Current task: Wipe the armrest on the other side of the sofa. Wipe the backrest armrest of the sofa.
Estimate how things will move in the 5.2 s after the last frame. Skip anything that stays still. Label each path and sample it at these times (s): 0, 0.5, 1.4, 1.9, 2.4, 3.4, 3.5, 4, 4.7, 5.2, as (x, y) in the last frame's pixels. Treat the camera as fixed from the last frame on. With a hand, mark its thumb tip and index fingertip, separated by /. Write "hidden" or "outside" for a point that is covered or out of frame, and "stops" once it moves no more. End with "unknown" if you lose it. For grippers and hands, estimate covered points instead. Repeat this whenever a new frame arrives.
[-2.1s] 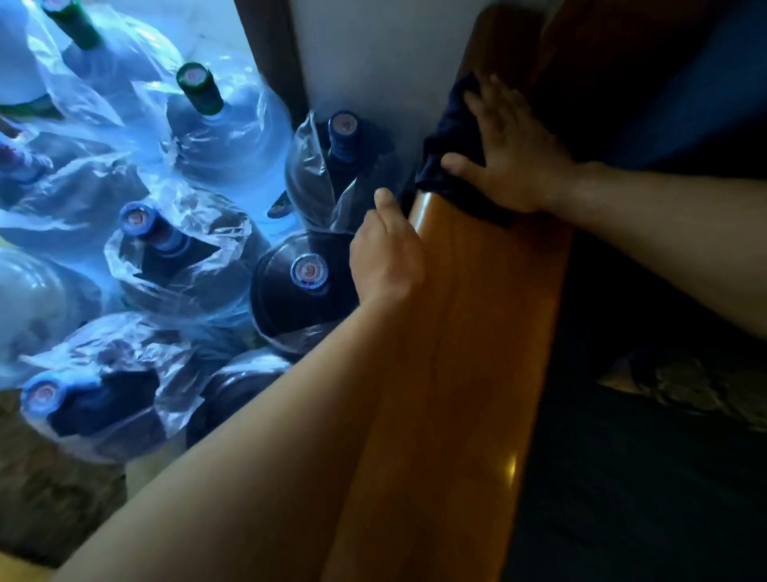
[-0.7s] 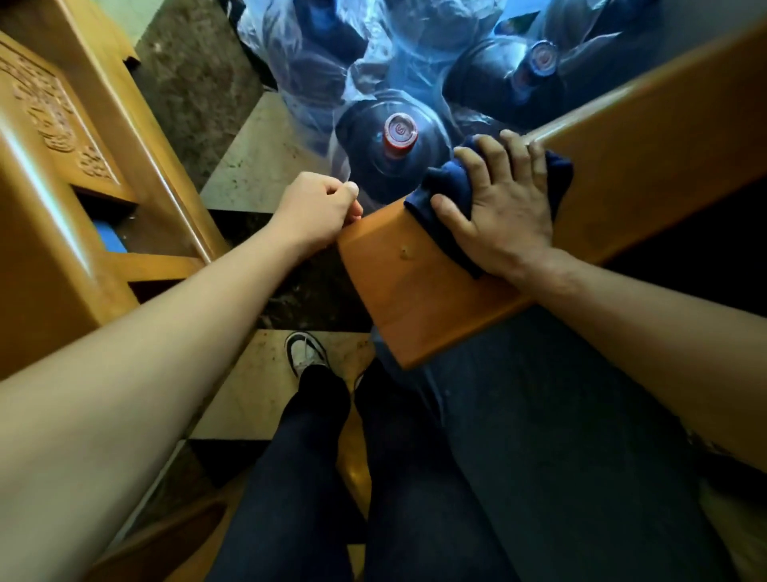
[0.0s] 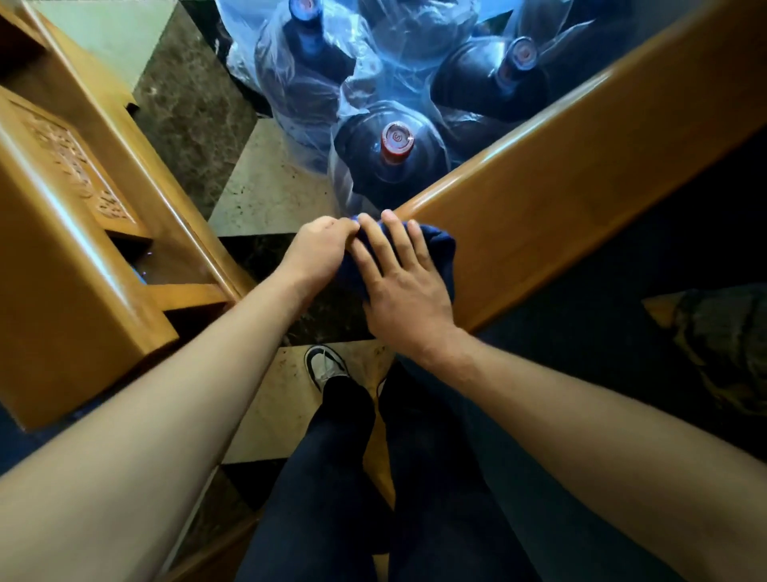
dark blue cloth: (401, 254) (436, 325) (401, 289) (370, 331) (381, 431) (424, 316) (368, 307) (438, 485) outside outside
left hand: (356, 222)/(359, 229) (389, 230)/(381, 215) (329, 258)/(342, 268) (343, 320)/(355, 329) (381, 412)/(388, 411) (393, 321)/(395, 331) (367, 320)/(378, 324) (444, 494)/(440, 483) outside outside
right hand: (371, 287)/(359, 234) (426, 354)/(409, 307) (357, 316)/(342, 283) (374, 345)/(370, 317) (394, 416)/(395, 394) (436, 289)/(441, 288) (381, 291)/(386, 287) (486, 473)/(484, 482) outside outside

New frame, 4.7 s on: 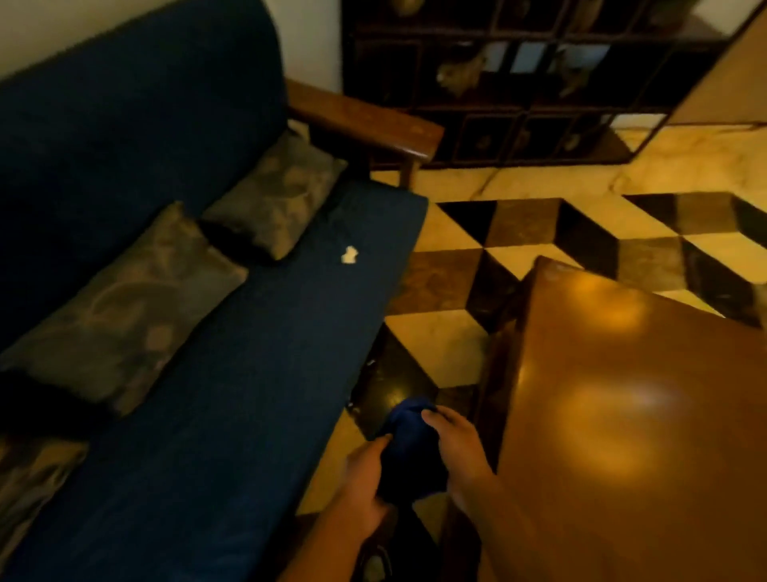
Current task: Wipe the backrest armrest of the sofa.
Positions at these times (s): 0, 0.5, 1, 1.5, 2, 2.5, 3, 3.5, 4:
dark blue cloth: (411, 450) (456, 296) (448, 170) (432, 157) (422, 146) (417, 142) (380, 128) (338, 114) (303, 101)
left hand: (390, 445)/(402, 448) (440, 287)/(455, 295) (446, 155)/(445, 166) (428, 157)/(421, 159) (419, 149)/(412, 151) (389, 139)/(393, 139) (357, 125)/(360, 121) (319, 112)/(316, 113) (292, 109)/(289, 115)
right hand: (421, 415)/(412, 415) (472, 263)/(464, 263) (461, 154)/(456, 150) (442, 146)/(441, 144) (424, 145)/(426, 143) (407, 150)/(416, 134) (368, 134)/(380, 118) (326, 116)/(338, 104) (290, 102)/(303, 90)

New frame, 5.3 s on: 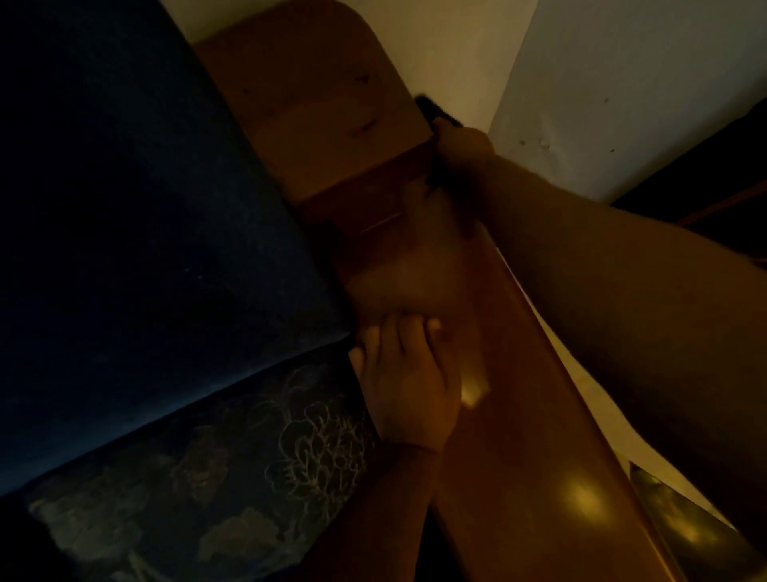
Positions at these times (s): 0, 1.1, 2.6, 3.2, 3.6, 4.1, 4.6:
dark blue cloth: hidden (418, 240) (595, 531) outside outside (529, 464) (465, 275)
left hand: (429, 324)/(425, 338) (424, 325)/(423, 337) outside/(541, 519) outside outside (451, 424)/(461, 430) (428, 226)/(431, 242)

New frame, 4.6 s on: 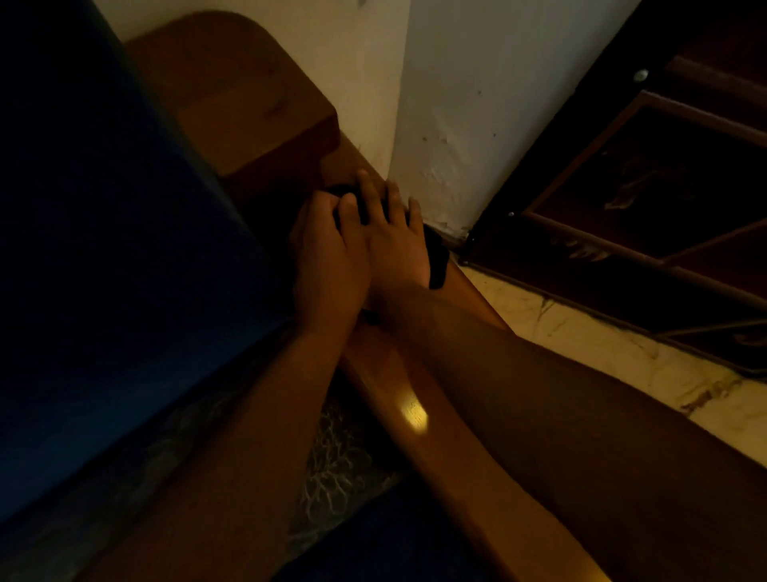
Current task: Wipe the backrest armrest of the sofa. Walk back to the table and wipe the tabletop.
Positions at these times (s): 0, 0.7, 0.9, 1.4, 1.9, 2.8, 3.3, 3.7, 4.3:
dark blue cloth: (389, 246) (493, 372) (572, 478) outside outside hidden hidden hidden hidden
left hand: (344, 197)/(350, 213) (422, 287)/(407, 300) (500, 351)/(485, 370) (653, 542)/(617, 551) outside unknown
right hand: (327, 249)/(339, 191) (468, 354)/(515, 328) (544, 449)/(596, 422) outside outside unknown

